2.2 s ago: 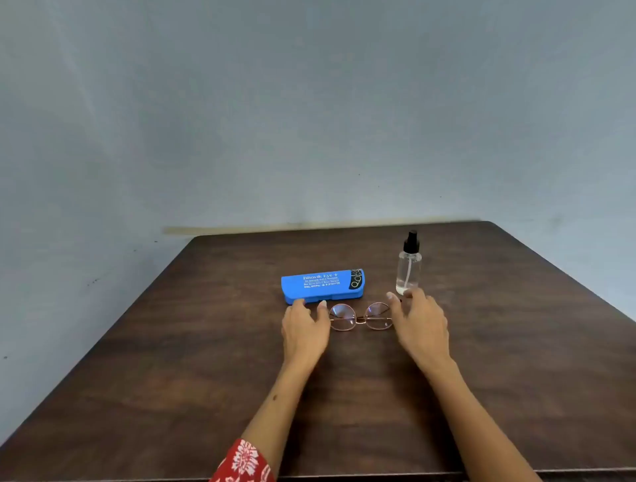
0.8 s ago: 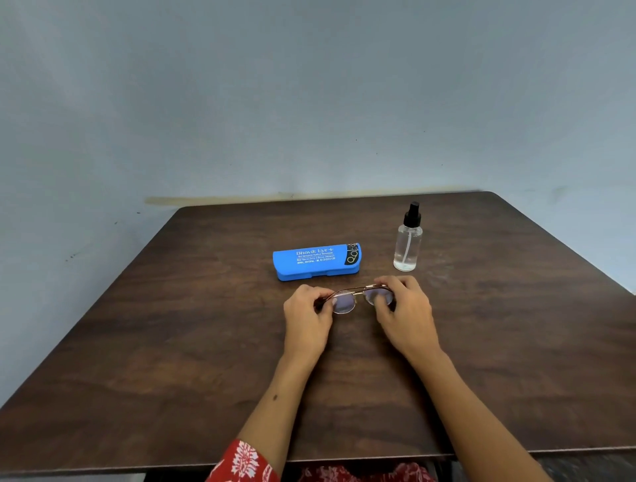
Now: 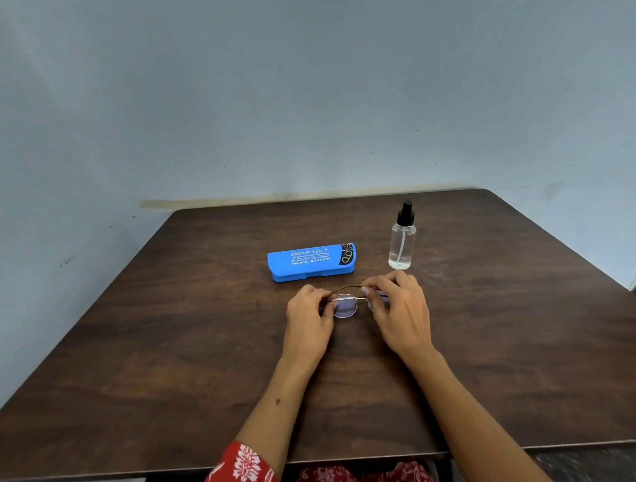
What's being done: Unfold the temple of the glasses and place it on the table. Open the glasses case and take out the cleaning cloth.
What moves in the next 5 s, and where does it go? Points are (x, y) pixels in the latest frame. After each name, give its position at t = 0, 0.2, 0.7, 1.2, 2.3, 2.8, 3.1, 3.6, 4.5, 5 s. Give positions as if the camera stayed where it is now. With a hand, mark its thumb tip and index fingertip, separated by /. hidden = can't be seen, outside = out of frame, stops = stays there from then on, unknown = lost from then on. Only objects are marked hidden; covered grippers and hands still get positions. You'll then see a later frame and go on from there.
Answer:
wire-frame glasses: (361, 300) (362, 301) (363, 303) (365, 303) (382, 301) stops
blue glasses case: (312, 261) (312, 261) (312, 261) (312, 261) (312, 261) (312, 261) (312, 261) (312, 261) (312, 261) (297, 267)
left hand: (332, 299)/(334, 293) (333, 300)/(337, 294) (340, 300)/(340, 301) (337, 303)/(342, 295) (345, 291)/(341, 293) (345, 293)/(345, 290) (344, 296)/(343, 290) (290, 298)/(290, 272) (294, 285)/(249, 256) (286, 285)/(257, 251)
right hand: (368, 288)/(365, 286) (381, 279)/(377, 275) (411, 269)/(405, 267) (412, 268)/(407, 263) (433, 267)/(427, 263) (431, 268)/(428, 266) (426, 269)/(429, 265) (470, 262)/(518, 247) (293, 281)/(307, 237) (287, 276)/(291, 241)

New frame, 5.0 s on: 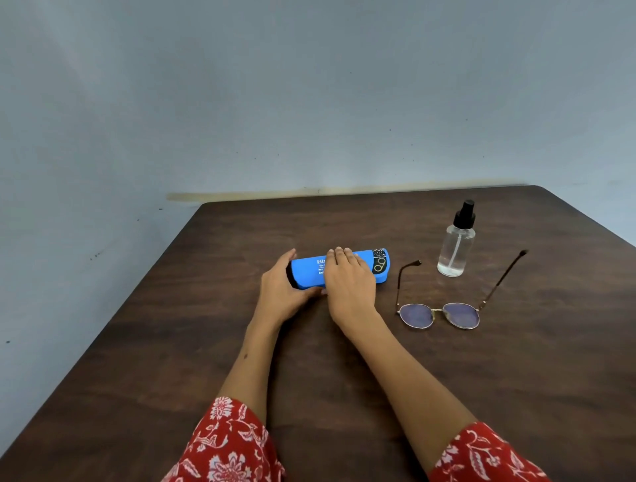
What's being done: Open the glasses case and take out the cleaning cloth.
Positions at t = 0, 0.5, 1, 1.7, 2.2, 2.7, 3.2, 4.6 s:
yellow cleaning cloth: hidden hidden hidden (326, 272) (326, 272) (326, 272) (326, 272) (326, 254)
right hand: (327, 279)/(331, 241) (325, 282)/(330, 248) (318, 285)/(327, 257) (327, 230)/(329, 234) (323, 231)/(325, 237) (358, 252)/(359, 245) (352, 259)/(352, 256) (347, 233)/(348, 228)

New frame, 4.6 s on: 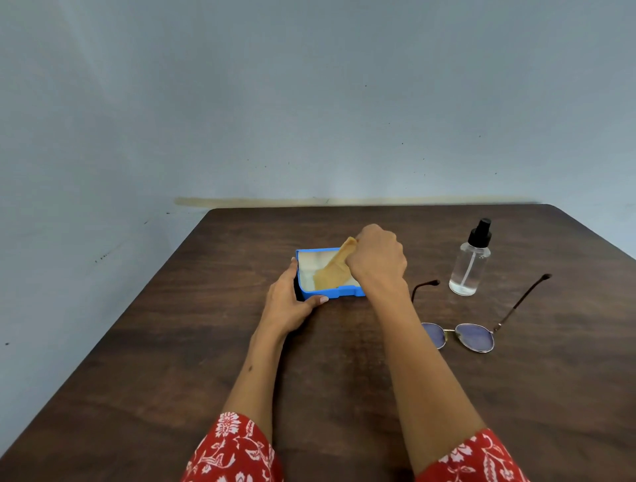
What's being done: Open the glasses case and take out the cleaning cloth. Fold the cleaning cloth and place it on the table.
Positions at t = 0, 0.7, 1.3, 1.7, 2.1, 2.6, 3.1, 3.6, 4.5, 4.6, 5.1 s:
blue glasses case: (342, 275) (344, 272) (348, 263) (344, 259) (346, 270) (346, 271) (352, 285) stops
yellow cleaning cloth: (336, 267) (367, 276) (393, 336) (398, 340) (397, 337) (393, 341) (388, 347) (375, 370) (357, 395) (361, 393) (360, 382)
left hand: (325, 297)/(294, 256) (324, 298)/(287, 256) (341, 301)/(334, 260) (344, 284)/(339, 252) (336, 293)/(343, 271) (335, 295)/(341, 268) (392, 362)/(382, 333) (388, 404)/(381, 372) (359, 371)/(368, 350) (361, 373)/(367, 350) (352, 362)/(356, 351)
right hand: (358, 247)/(358, 241) (365, 233)/(368, 233) (386, 296)/(380, 279) (391, 300)/(385, 284) (391, 293)/(389, 285) (387, 298)/(382, 287) (384, 301)/(374, 288) (367, 313)/(349, 300) (367, 345)/(382, 342) (358, 367)/(372, 345) (366, 353)/(374, 338)

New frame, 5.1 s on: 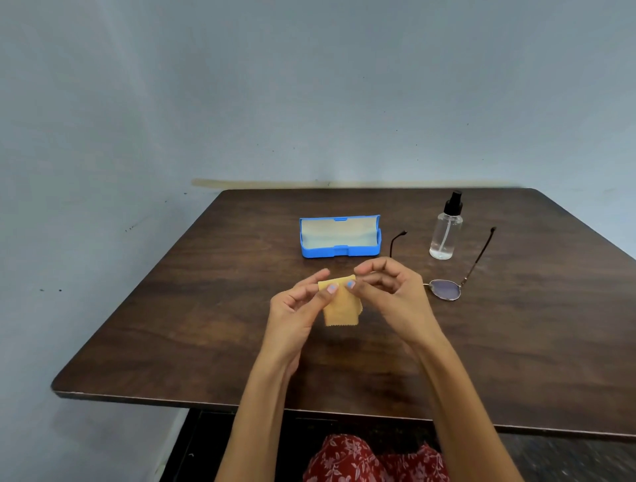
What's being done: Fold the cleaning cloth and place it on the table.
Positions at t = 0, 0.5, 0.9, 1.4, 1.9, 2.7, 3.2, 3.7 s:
yellow cleaning cloth: (341, 301) (340, 300) (343, 301) (347, 307) (348, 308) (355, 314) (355, 318) (355, 323)
left hand: (336, 288)/(340, 283) (340, 287)/(338, 279) (340, 295)/(333, 280) (341, 306)/(337, 284) (339, 309)/(338, 293) (341, 309)/(330, 296) (347, 314)/(347, 306) (343, 320)/(347, 306)
right hand: (348, 284)/(354, 272) (352, 278)/(357, 268) (349, 277)/(372, 252) (347, 308)/(347, 299) (350, 312)/(355, 297) (369, 299)/(349, 305) (357, 314)/(354, 312) (360, 318)/(353, 311)

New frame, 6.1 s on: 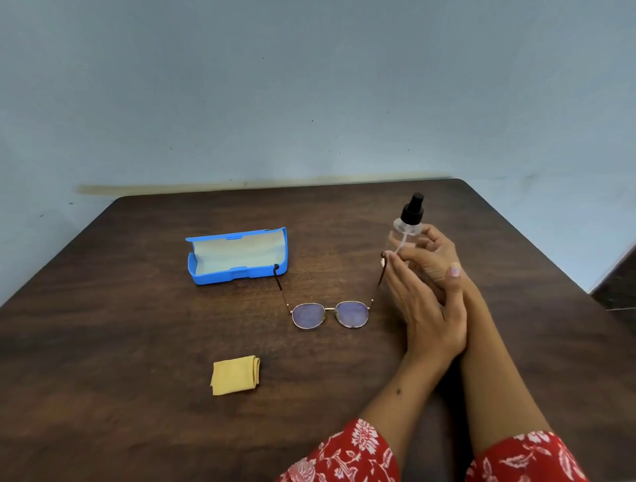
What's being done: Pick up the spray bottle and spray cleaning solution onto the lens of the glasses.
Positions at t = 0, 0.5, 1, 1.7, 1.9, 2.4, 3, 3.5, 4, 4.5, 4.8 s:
wire-frame glasses: (330, 310) (330, 310) (330, 310) (329, 311) (329, 310) (327, 308) (289, 264) (283, 256) (284, 254) (276, 250) (274, 249)
clear spray bottle with black nozzle: hidden hidden (376, 319) (350, 327) (342, 331) (343, 339) (298, 288) (288, 292) (293, 292) (315, 285) (325, 282)

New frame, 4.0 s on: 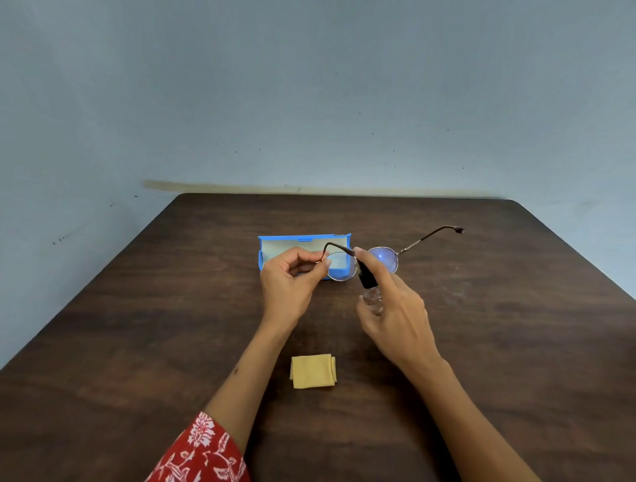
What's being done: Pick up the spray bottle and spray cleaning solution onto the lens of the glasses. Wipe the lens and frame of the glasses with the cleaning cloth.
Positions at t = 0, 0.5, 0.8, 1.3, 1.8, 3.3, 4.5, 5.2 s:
wire-frame glasses: (363, 258) (354, 254) (352, 253) (346, 254) (346, 258) (346, 280) stops
yellow cleaning cloth: (313, 371) (313, 371) (313, 371) (313, 371) (313, 371) (325, 288) stops
clear spray bottle with black nozzle: (374, 295) (393, 291) (405, 288) (426, 254) stops
left hand: (328, 264)/(325, 257) (318, 259)/(315, 253) (315, 258)/(312, 250) (312, 261)/(308, 252) (313, 262)/(309, 254) (315, 284)/(310, 280) stops
right hand: (361, 300)/(355, 249) (383, 297)/(380, 245) (387, 286)/(405, 238) (409, 250)/(434, 230) (405, 260)/(447, 233) (335, 294)/(329, 292) (333, 314)/(330, 299) (333, 314)/(331, 302)

